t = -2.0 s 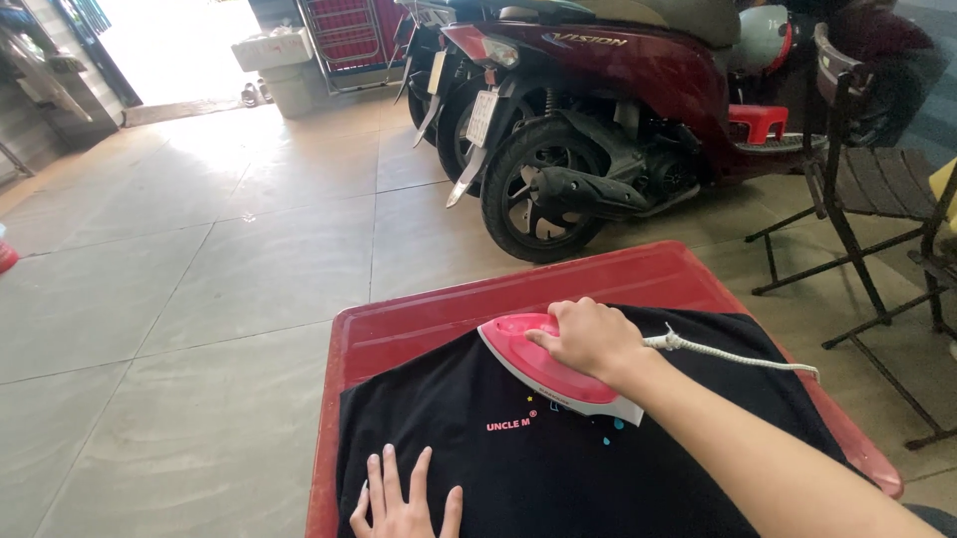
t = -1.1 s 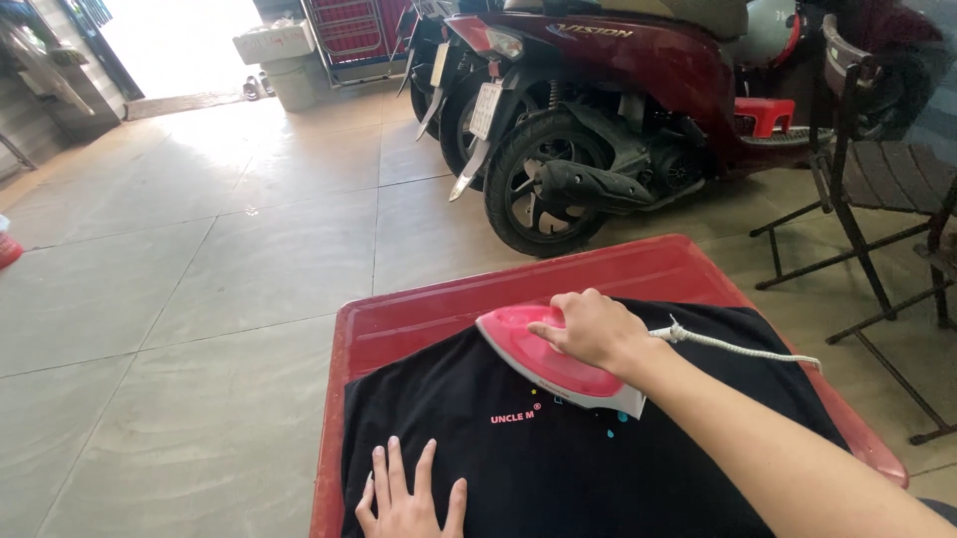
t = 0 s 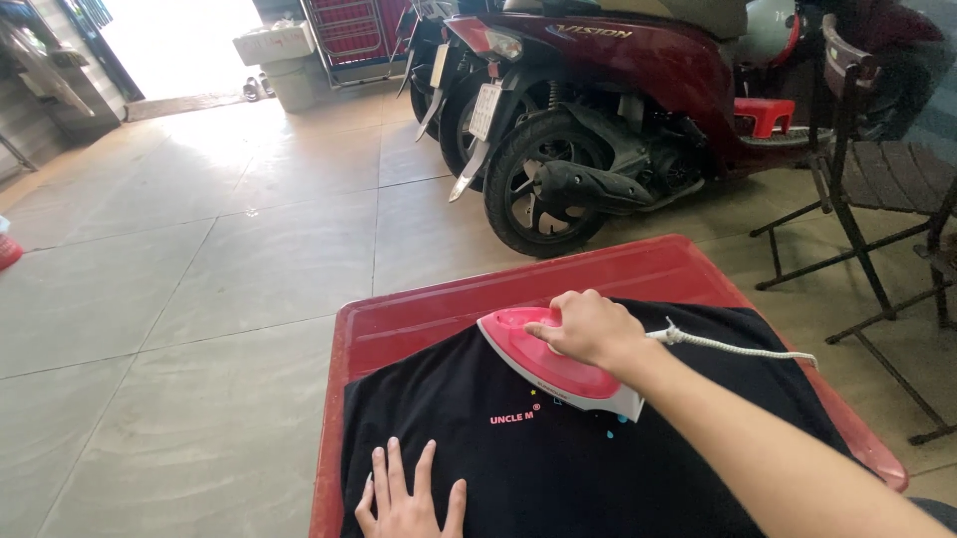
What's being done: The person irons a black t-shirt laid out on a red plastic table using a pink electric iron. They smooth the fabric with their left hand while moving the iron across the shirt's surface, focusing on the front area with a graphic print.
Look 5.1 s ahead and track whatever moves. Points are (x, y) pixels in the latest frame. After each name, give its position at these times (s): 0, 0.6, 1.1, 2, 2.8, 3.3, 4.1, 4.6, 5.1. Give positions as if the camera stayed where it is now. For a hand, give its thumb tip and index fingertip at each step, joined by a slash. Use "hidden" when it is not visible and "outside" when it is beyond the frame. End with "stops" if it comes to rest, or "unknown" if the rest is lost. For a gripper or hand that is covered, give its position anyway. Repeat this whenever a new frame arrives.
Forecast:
pink electric iron: (559, 360) (552, 362) (542, 369) (531, 374) (520, 382) (509, 386) (478, 398) (471, 402) (469, 401)
right hand: (524, 324)/(561, 333) (518, 328)/(561, 336) (505, 349)/(542, 344) (493, 351)/(531, 347) (481, 367)/(518, 357) (472, 370)/(509, 355) (438, 384)/(472, 365) (431, 385)/(465, 368) (429, 384)/(467, 371)

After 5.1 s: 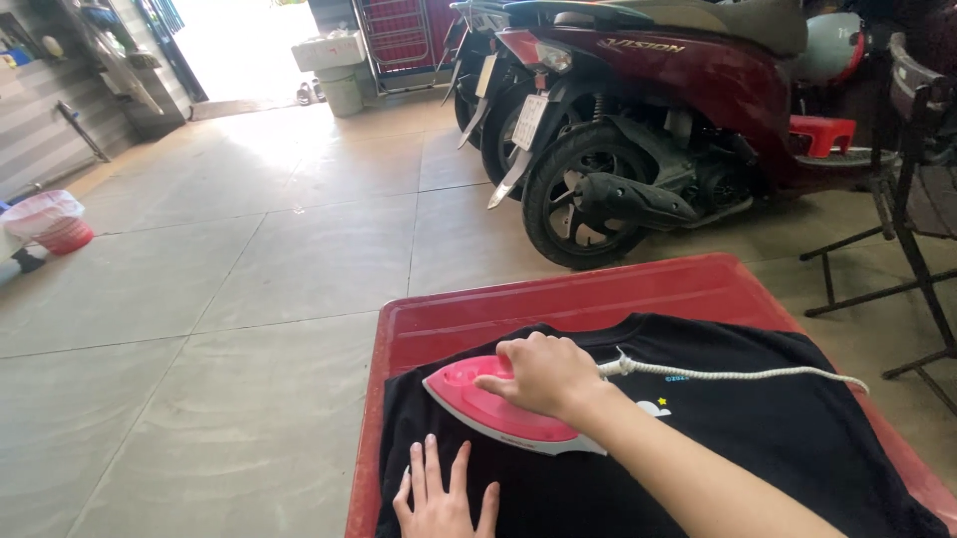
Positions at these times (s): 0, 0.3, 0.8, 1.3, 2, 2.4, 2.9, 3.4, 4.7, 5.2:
pink electric iron: (513, 402) (513, 403) (513, 410) (499, 410) (504, 405) (508, 409) (517, 417) (508, 429) (494, 419) (504, 412)
left hand: (494, 485)/(464, 440) (494, 483)/(464, 440) (455, 458)/(413, 422) (490, 475)/(483, 486) (488, 475)/(483, 487) (489, 476)/(485, 488) (485, 476)/(480, 489) (499, 493)/(486, 518) stops
right hand: (475, 382)/(511, 373) (475, 379)/(514, 377) (475, 390)/(521, 390) (454, 385)/(496, 385) (460, 371)/(500, 377) (466, 387)/(510, 388) (475, 398)/(520, 398) (471, 417)/(519, 406) (451, 395)/(496, 396) (460, 385)/(506, 389)

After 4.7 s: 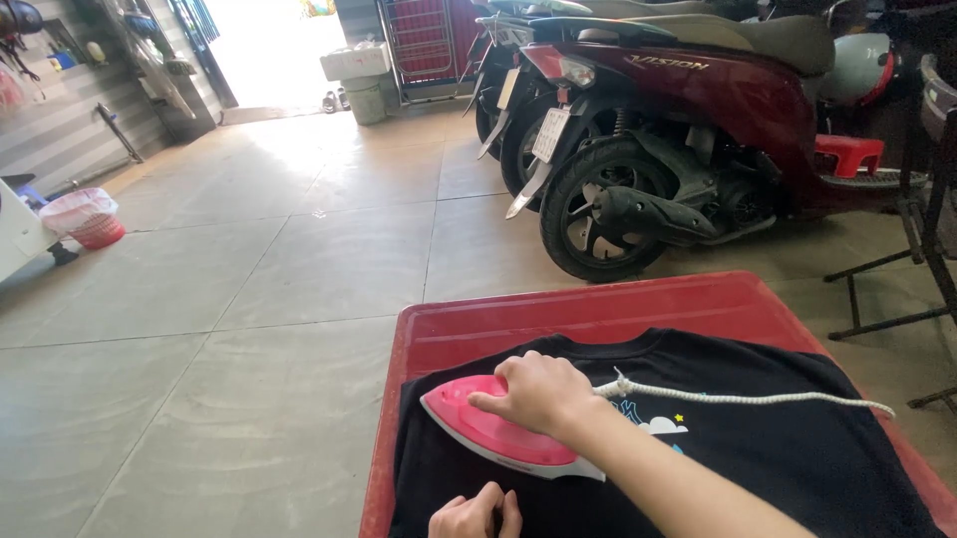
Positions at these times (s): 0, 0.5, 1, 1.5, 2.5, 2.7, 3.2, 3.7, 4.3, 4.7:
pink electric iron: (510, 424) (519, 418) (527, 415) (534, 411) (549, 409) (550, 407) (547, 406) (552, 414) stops
right hand: (468, 399)/(513, 402) (478, 390)/(522, 396) (486, 381)/(530, 389) (493, 385)/(535, 388) (507, 374)/(550, 383) (507, 372)/(551, 378) (507, 369)/(547, 375) (511, 393)/(555, 392) (519, 365)/(559, 372) (514, 376)/(560, 382)

